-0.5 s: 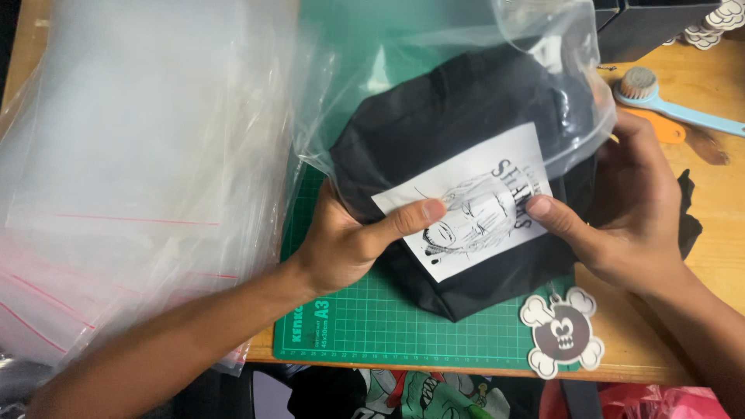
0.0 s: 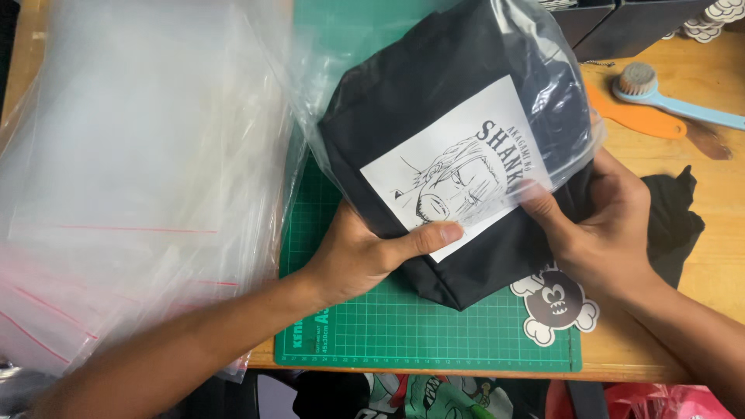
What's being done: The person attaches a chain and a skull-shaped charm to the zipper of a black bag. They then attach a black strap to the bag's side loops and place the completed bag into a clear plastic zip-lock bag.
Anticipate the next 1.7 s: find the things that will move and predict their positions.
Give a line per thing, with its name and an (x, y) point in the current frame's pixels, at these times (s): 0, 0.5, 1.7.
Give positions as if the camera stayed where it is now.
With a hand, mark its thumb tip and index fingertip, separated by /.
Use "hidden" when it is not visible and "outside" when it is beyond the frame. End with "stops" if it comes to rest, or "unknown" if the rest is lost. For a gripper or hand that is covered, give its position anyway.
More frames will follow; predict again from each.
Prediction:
black bag with white Shanks print: (452, 157) (368, 117) (381, 120)
clear plastic zip-lock bag: (425, 70) (317, 66) (336, 69)
skull-and-crossbones charm: (554, 303) (494, 233) (502, 208)
left hand: (456, 233)/(461, 173) (381, 159)/(354, 95) (401, 179)/(387, 116)
right hand: (521, 184)/(537, 148) (531, 263)/(518, 192) (523, 185)/(548, 184)

